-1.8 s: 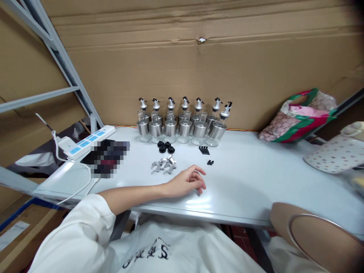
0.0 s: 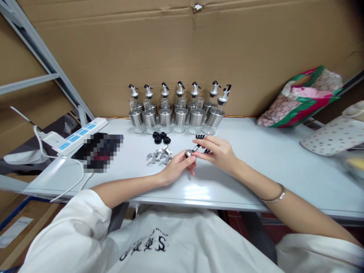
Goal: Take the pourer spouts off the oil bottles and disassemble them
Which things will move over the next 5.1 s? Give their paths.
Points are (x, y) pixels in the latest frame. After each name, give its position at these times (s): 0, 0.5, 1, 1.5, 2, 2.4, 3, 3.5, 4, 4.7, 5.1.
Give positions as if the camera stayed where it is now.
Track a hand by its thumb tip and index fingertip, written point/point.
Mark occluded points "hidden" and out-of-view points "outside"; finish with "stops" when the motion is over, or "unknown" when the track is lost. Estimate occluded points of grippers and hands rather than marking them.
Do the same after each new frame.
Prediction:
silver pourer spout body: (190, 153) (190, 154) (190, 159) (191, 161) (190, 168) (191, 169) (193, 165) (196, 160) (196, 161) (192, 152) (192, 152)
black spout lever: (196, 148) (197, 149) (196, 154) (198, 155) (192, 160) (194, 162) (203, 147) (208, 140) (206, 140) (203, 139) (203, 139)
small black spout cap: hidden hidden hidden hidden (188, 156) (188, 157) (190, 156) (200, 152) (201, 154) (194, 144) (195, 145)
left hand: (197, 155)/(194, 161) (199, 158)/(194, 161) (205, 167)/(194, 165) (202, 167)/(192, 169) (204, 179)/(191, 177) (200, 181)/(190, 179) (203, 175)/(195, 166) (200, 169)/(195, 159) (203, 170)/(195, 163) (198, 157)/(193, 156) (198, 158)/(194, 157)
right hand: (193, 152)/(193, 144) (193, 154)/(193, 146) (193, 163)/(192, 151) (192, 161)/(205, 157) (193, 169)/(190, 158) (194, 168)/(192, 161) (214, 134)/(210, 137) (213, 141)/(206, 141) (202, 144)/(196, 141) (212, 144)/(203, 147) (209, 153)/(203, 152)

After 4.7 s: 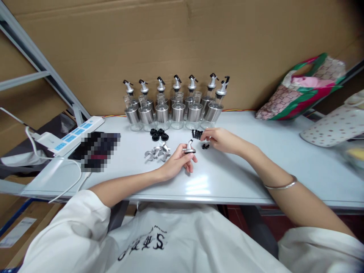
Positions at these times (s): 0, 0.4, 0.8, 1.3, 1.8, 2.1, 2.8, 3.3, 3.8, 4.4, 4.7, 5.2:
silver pourer spout body: (189, 148) (190, 148) (191, 148) (190, 148) (192, 149) (192, 150) (194, 153) (195, 153) (191, 148) stops
small black spout cap: (192, 140) (192, 141) (193, 141) (192, 140) (194, 142) hidden hidden hidden (210, 130) (201, 138) (201, 142) (200, 144)
black round spout stopper: (189, 152) (190, 153) (191, 152) (190, 153) (192, 155) (192, 156) (194, 159) (195, 160) (192, 153) stops
left hand: (196, 153)/(191, 152) (196, 154)/(192, 153) (197, 153)/(192, 153) (197, 154)/(191, 152) (198, 156)/(194, 154) (199, 157)/(195, 154) (201, 163)/(193, 156) (201, 163)/(193, 156) (197, 153)/(189, 155) stops
right hand: (211, 140)/(201, 143) (208, 149)/(201, 148) (201, 149)/(196, 150) (197, 144)/(193, 143) (196, 142)/(195, 145) (195, 142)/(196, 146) (194, 142)/(203, 150) (196, 140)/(207, 149) (208, 127)/(213, 135) (202, 139)/(205, 139) (205, 141)/(200, 144) (205, 143)/(198, 147)

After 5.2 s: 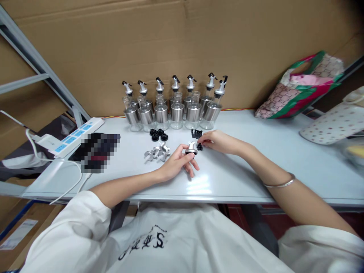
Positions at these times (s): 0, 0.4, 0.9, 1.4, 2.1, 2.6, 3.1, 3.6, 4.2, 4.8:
right hand: (204, 143)/(197, 146) (206, 145)/(200, 148) (203, 151)/(198, 148) (199, 150)/(195, 150) (205, 149)/(197, 147) (201, 149)/(195, 148) (197, 150)/(194, 151) (199, 148)/(196, 150) (208, 145)/(198, 144) (203, 150)/(197, 146)

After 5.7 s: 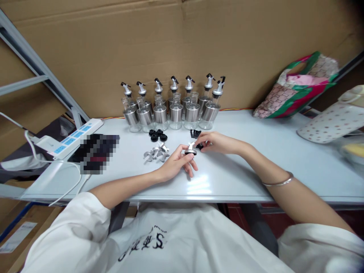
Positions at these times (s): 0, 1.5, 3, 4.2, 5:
silver pourer spout body: (191, 148) (190, 148) (191, 148) (190, 148) (184, 151)
left hand: (195, 153)/(190, 154) (195, 154)/(190, 154) (196, 154)/(190, 155) (195, 153)/(189, 154) (181, 142)/(190, 158)
right hand: (201, 150)/(193, 148) (199, 148)/(194, 147) (203, 150)/(196, 140) (205, 175)/(197, 174) (191, 151)/(189, 151)

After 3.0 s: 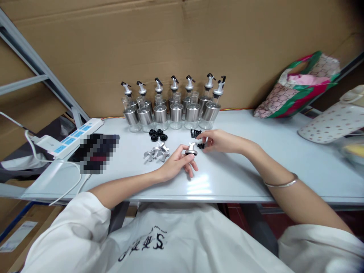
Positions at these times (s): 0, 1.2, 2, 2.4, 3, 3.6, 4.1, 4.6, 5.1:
silver pourer spout body: (191, 148) (190, 148) (184, 151) (186, 151) (187, 149) (188, 147) (186, 146) (187, 148) (192, 143)
black round spout stopper: (192, 153) (191, 153) (186, 151) (183, 151) (184, 149) (185, 148) (183, 146) (183, 149) (188, 144)
left hand: (196, 154)/(190, 154) (195, 153)/(189, 154) (181, 142)/(190, 158) (184, 145)/(180, 162) (183, 147)/(180, 159) (184, 145)/(185, 156) (181, 142)/(182, 156) (182, 140)/(184, 156) (190, 138)/(190, 150)
right hand: (203, 150)/(196, 140) (205, 175)/(197, 174) (191, 151)/(189, 151) (186, 153)/(193, 158) (189, 151)/(189, 152) (192, 148)/(191, 147) (192, 149)/(190, 147) (190, 149)/(191, 146) (197, 146)/(198, 143)

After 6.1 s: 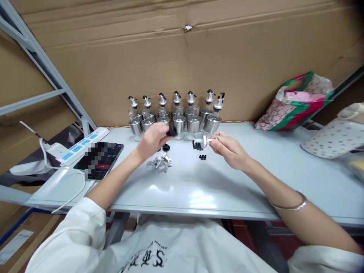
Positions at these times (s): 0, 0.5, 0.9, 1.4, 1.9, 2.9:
silver pourer spout body: (206, 141) (209, 136) (206, 138) (202, 143) (185, 168) hidden
black round spout stopper: (172, 131) (173, 141) (171, 142) (171, 143) (169, 144) (168, 144)
left hand: (174, 137)/(173, 133) (169, 140)/(172, 141) (167, 140)/(170, 142) (167, 141)/(173, 144) (165, 140)/(171, 144) (165, 171)/(167, 153)
right hand: (209, 142)/(217, 155) (214, 136)/(219, 150) (210, 139)/(217, 150) (206, 143)/(215, 152) (192, 167)/(186, 166) (172, 175)/(169, 149)

